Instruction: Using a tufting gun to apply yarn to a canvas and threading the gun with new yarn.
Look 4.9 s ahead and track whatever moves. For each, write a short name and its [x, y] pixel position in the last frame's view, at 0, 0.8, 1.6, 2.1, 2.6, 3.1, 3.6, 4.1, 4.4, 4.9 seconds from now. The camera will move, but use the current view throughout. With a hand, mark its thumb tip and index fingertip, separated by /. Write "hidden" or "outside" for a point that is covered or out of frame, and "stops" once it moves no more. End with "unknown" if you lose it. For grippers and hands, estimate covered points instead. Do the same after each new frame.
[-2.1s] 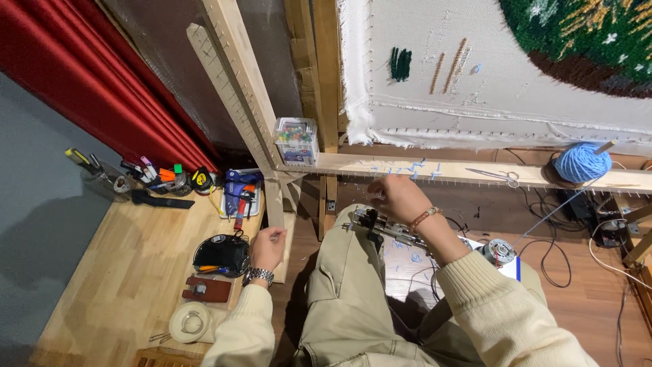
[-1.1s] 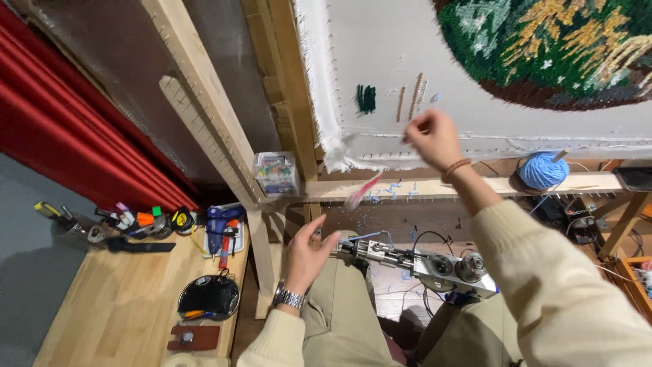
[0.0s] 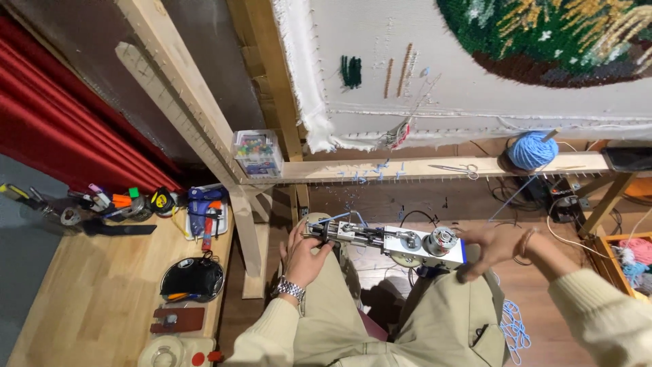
tufting gun: [395, 243] [480, 202] outside hidden hidden hidden hidden hidden hidden hidden
left hand: [334, 243]/[324, 242] [370, 178]/[374, 184] [537, 131]/[532, 111] outside unknown
right hand: [470, 276]/[455, 249] [524, 243]/[527, 228] outside unknown

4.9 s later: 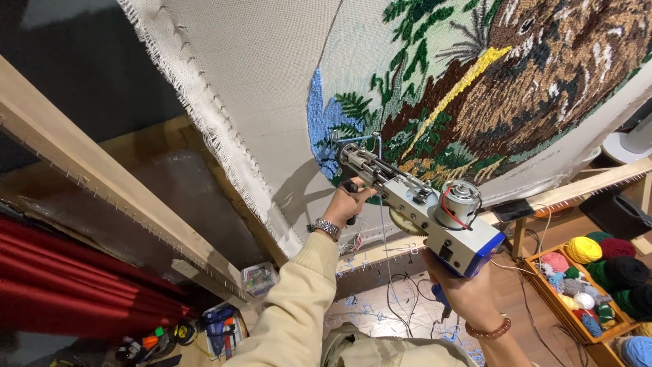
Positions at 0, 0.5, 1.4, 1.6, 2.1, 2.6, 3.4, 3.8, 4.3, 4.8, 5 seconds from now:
tufting gun: [423, 207] [418, 203] [394, 190] [394, 188] [396, 179] [417, 188] [443, 208] [426, 208] [410, 198] [401, 187] [404, 182]
left hand: [375, 187]/[357, 196] [372, 185]/[357, 196] [358, 174]/[343, 178] [356, 174]/[342, 176] [357, 166]/[344, 169] [369, 178]/[359, 174] [396, 197]/[392, 197] [384, 198]/[373, 200] [372, 186]/[363, 192] [360, 178]/[356, 179] [364, 171]/[367, 166]
right hand: [424, 255]/[433, 253] [421, 253]/[433, 238] [398, 235]/[412, 210] [399, 234]/[413, 208] [402, 227]/[409, 209] [421, 241]/[432, 221] [448, 261]/[450, 242] [436, 259]/[439, 246] [417, 246]/[426, 226] [407, 233]/[413, 220] [408, 230]/[413, 215]

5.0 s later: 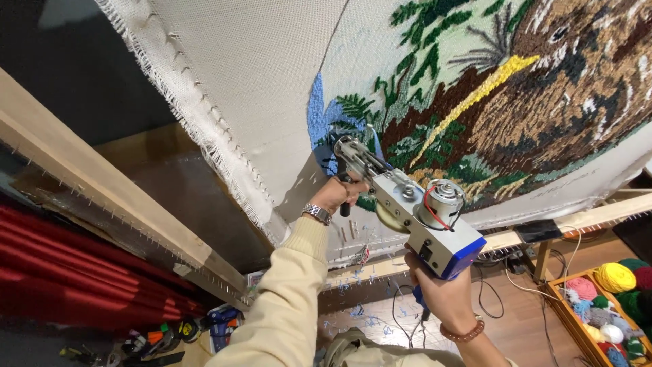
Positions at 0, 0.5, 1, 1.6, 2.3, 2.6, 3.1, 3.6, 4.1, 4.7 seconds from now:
tufting gun: [409, 204] [413, 203] [443, 228] [435, 240] [408, 214] [407, 209] [407, 202] [422, 209] [453, 227] [471, 236]
left hand: [368, 187]/[372, 182] [370, 183]/[353, 185] [390, 202]/[374, 213] [387, 219]/[366, 221] [370, 199]/[357, 204] [367, 189]/[355, 199] [366, 183]/[351, 193] [375, 190]/[359, 197] [401, 205]/[395, 212] [351, 173]/[359, 167]
right hand: [407, 259]/[415, 243] [411, 260]/[420, 242] [445, 290]/[450, 277] [435, 303]/[443, 288] [406, 275]/[412, 260] [403, 268]/[409, 252] [405, 259]/[412, 245] [423, 272]/[431, 255] [459, 293]/[458, 275] [475, 296]/[474, 288]

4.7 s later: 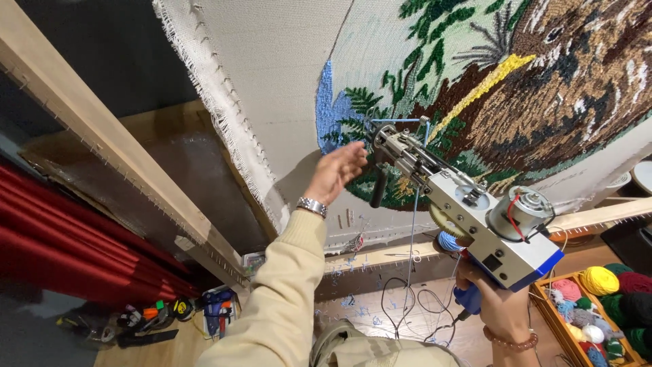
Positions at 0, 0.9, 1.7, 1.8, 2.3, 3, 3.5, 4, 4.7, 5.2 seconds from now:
tufting gun: [464, 209] [453, 211] [449, 212] [447, 209] [433, 200] [412, 187] [414, 180] [425, 178] [452, 199] [435, 196]
left hand: [355, 150]/[363, 146] [376, 200]/[379, 185] [396, 204]/[394, 205] [397, 203]/[396, 203] [392, 192]/[389, 187] [370, 175]/[360, 174] [372, 167]/[363, 169] [381, 168]/[382, 159] [405, 184]/[395, 189] [392, 183]/[389, 190]
right hand: [464, 262]/[463, 257] [454, 271]/[456, 261] [451, 274]/[457, 265] [449, 270]/[456, 261] [436, 256]/[441, 249] [407, 240]/[413, 227] [411, 233]/[415, 223] [426, 230]/[432, 217] [459, 258]/[462, 246] [441, 249]/[448, 231]

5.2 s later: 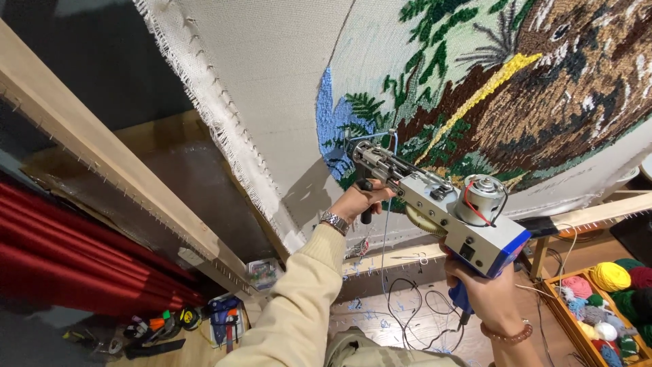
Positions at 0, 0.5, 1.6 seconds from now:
tufting gun: [439, 205] [420, 191] [437, 187]
left hand: [394, 192]/[391, 199] [381, 178]/[371, 178] [390, 175]/[382, 181]
right hand: [447, 262]/[453, 242] [426, 247]/[431, 232] [443, 245]/[450, 219]

